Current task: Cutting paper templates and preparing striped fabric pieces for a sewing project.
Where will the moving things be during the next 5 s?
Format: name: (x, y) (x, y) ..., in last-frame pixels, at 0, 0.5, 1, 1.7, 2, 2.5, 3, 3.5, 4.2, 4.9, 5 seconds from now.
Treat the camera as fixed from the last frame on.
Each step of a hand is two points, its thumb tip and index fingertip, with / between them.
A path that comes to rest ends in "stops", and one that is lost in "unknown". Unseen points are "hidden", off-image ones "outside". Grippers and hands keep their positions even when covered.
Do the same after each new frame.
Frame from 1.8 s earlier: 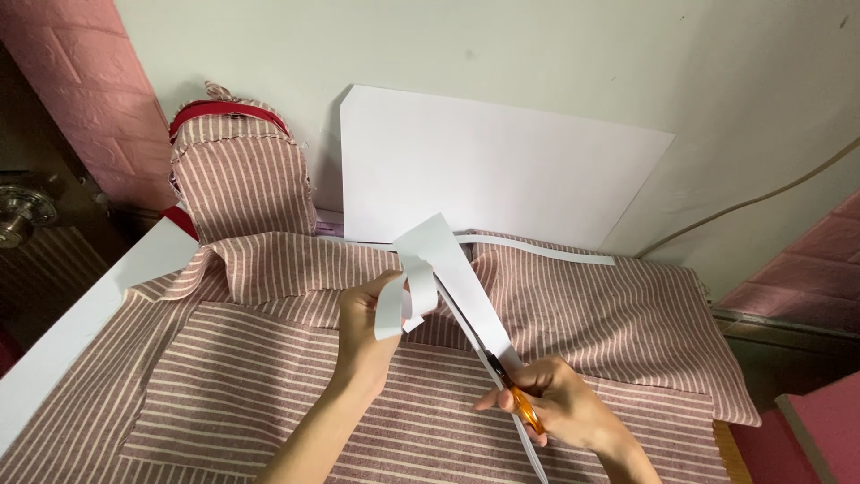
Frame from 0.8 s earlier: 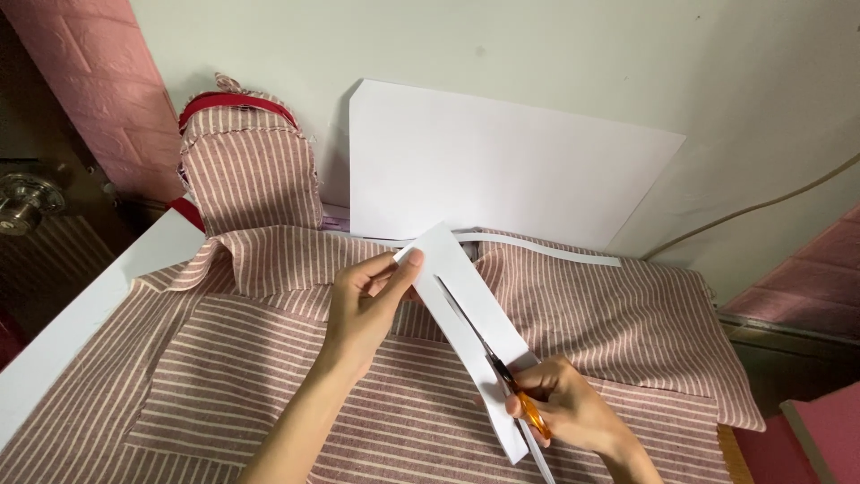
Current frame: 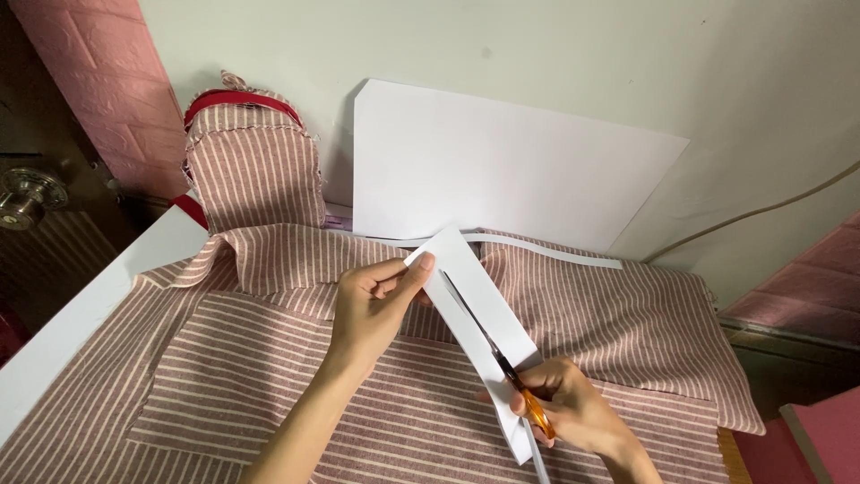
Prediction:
orange-handled scissors: (505, 366) (503, 364) (505, 363) (507, 365) (536, 384) (614, 314) (593, 191) (505, 164) (502, 382) (485, 373) (484, 369)
slotted white paper template: (476, 316) (476, 316) (479, 317) (484, 323) (472, 309) (484, 319) (509, 343) (507, 361) (525, 316) stops
thin white paper offcut: (537, 461) (537, 461) (537, 461) (537, 461) (529, 413) (515, 336) (644, 269) (490, 235) (353, 242) (363, 211) (361, 225)
left hand: (429, 264)/(428, 302) (427, 264)/(434, 292) (428, 267)/(432, 292) (434, 271)/(446, 284) (404, 252)/(410, 275) (436, 270)/(424, 310) (468, 297)/(467, 266) (491, 317)/(490, 308) (457, 292)/(457, 283) (454, 300)/(446, 271) (453, 300)/(449, 277)
right hand: (508, 407)/(505, 422) (504, 402)/(527, 424) (502, 402)/(529, 432) (508, 401)/(532, 432) (543, 415)/(543, 421) (585, 361)/(586, 368) (563, 208)/(532, 232) (461, 181)/(450, 216) (471, 432)/(529, 461) (456, 408)/(509, 463) (456, 405)/(504, 461)

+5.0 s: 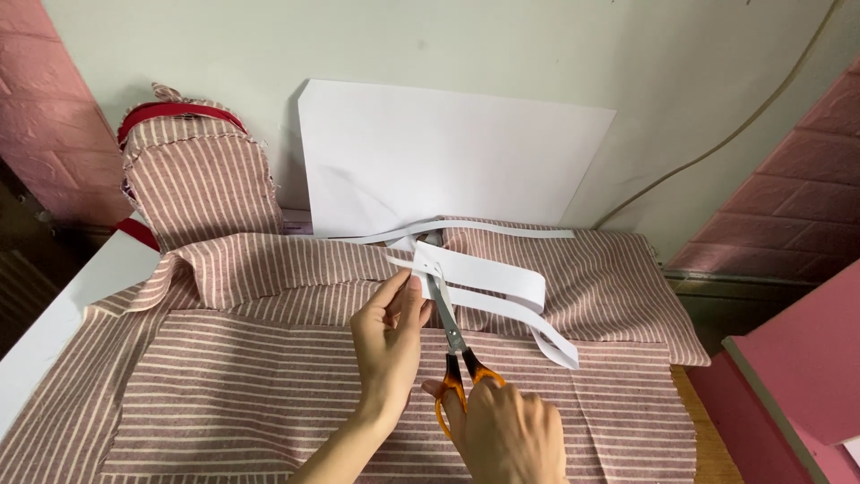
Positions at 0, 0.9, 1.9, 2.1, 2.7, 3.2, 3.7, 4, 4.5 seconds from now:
orange-handled scissors: (457, 347) (489, 313) (501, 345) (493, 335) (490, 327) (547, 383) (553, 322) (556, 309) (563, 313)
slotted white paper template: (486, 286) (472, 284) (484, 289) (489, 298) (492, 295) (466, 316) (486, 333) (486, 347) (484, 362)
thin white paper offcut: (314, 213) (318, 350) stops
left hand: (417, 284)/(412, 264) (404, 280)/(403, 267) (425, 282)/(427, 260) (427, 292)/(429, 268) (434, 291)/(422, 266) (408, 265)/(398, 250) (421, 275)/(402, 252) (433, 284)/(408, 249) (448, 300)/(424, 245)
right hand: (434, 385)/(486, 428) (479, 334)/(483, 348) (492, 397)/(537, 405) (481, 392)/(533, 371) (489, 384)/(534, 365) (568, 415)/(572, 441) (569, 350)/(595, 321) (580, 322)/(622, 313) (588, 331)/(622, 312)

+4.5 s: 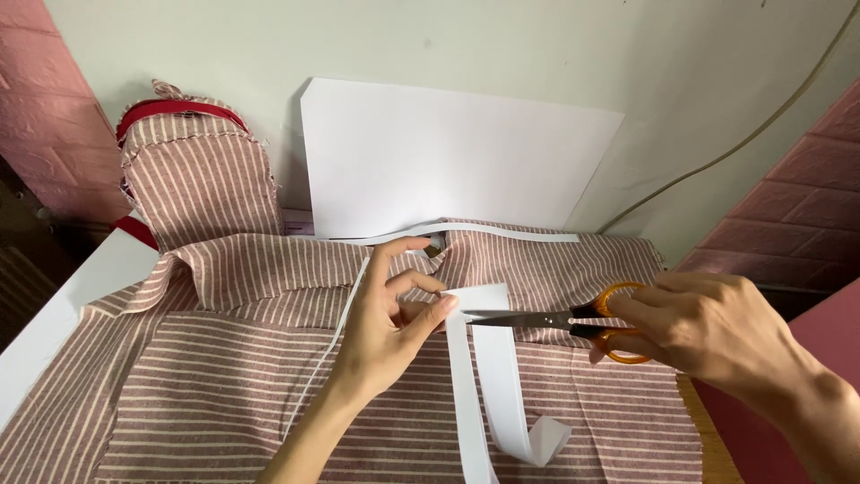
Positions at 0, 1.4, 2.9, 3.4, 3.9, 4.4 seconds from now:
orange-handled scissors: (570, 320) (553, 334) (592, 276) (594, 317) stops
slotted white paper template: (489, 370) (491, 368) (484, 371) (475, 346) (460, 311) (454, 270)
left hand: (453, 305)/(429, 248) (459, 322)/(456, 284) (456, 324)/(451, 294) (419, 283)/(407, 266) (389, 260)/(378, 255) (382, 253)/(370, 247)
right hand: (595, 339)/(630, 320) (567, 368)/(591, 349) (569, 306)/(599, 323) (526, 307)/(513, 288) (504, 369)/(484, 326) (531, 274)/(534, 266)

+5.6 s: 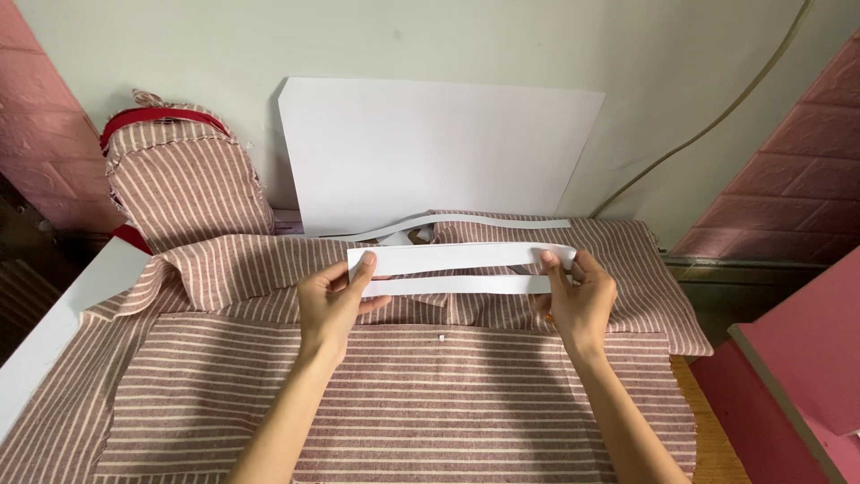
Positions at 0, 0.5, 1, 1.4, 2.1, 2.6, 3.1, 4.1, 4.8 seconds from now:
slotted white paper template: (460, 263) (471, 268) (441, 252) (475, 249) (448, 242) (446, 242) (454, 228) (419, 278) (487, 269)
left hand: (370, 262)/(373, 272) (391, 280)/(389, 276) (436, 296)/(426, 276) (460, 330)/(452, 312) (452, 316)/(442, 299) (446, 315)/(436, 313) (449, 307)/(438, 293) (320, 241)/(349, 231) (350, 357)/(303, 339)
right hand: (548, 253)/(551, 264) (570, 245)/(569, 248) (492, 283)/(471, 274) (460, 300)/(456, 288) (447, 316)/(447, 298) (446, 315)/(446, 299) (457, 308)/(458, 290) (508, 278)/(515, 258) (573, 253)/(576, 250)

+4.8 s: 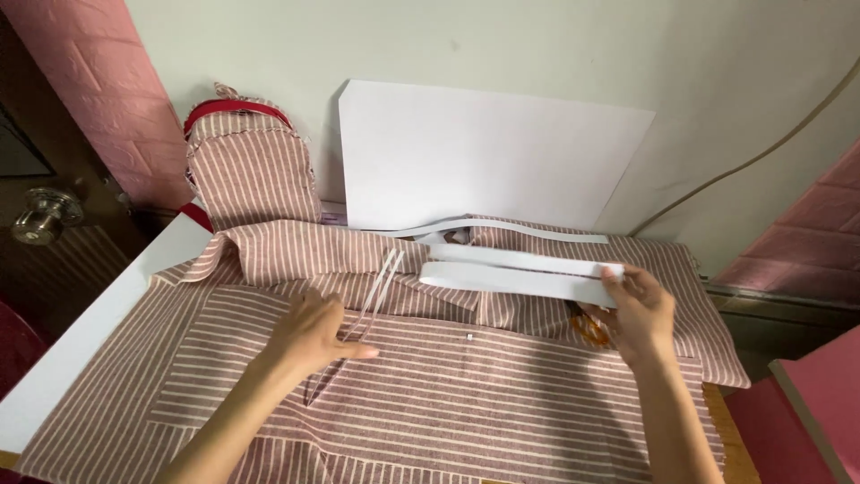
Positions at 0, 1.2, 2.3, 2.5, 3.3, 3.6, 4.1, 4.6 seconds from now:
slotted white paper template: (521, 276) (661, 214) (525, 129) (519, 103) (439, 246) stops
left hand: (382, 346)/(339, 324) (469, 328)/(478, 306) (214, 331)/(224, 304) (169, 358)/(175, 346) (204, 320)/(201, 328) (219, 326)/(210, 303) (178, 368)/(170, 341) (146, 380)/(143, 349)
right hand: (610, 268)/(614, 266) (683, 269)/(676, 260) (619, 144)/(612, 134) (563, 170)/(567, 163) (676, 373)/(688, 366) (504, 366)/(500, 357) (477, 320)/(471, 329) (572, 303)/(574, 280)

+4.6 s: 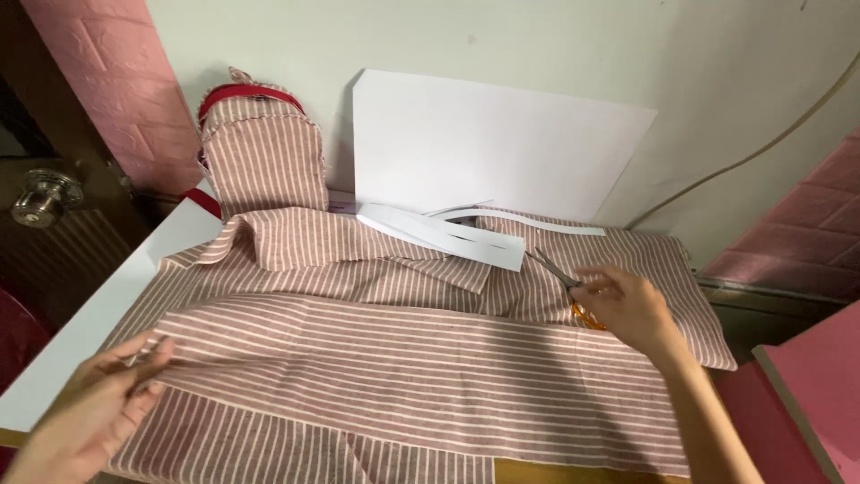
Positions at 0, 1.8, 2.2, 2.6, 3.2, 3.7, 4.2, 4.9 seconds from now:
long striped fabric piece: (430, 376) (392, 351) (305, 382) (380, 373) (434, 389) (463, 366) (538, 297) (532, 298)
right hand: (576, 291)/(577, 271) (688, 343)/(679, 311) (544, 391)/(528, 348) (557, 366)/(525, 353) (544, 377)/(534, 362) (582, 334)/(575, 326) (628, 170)/(631, 151) (616, 209)/(626, 135)

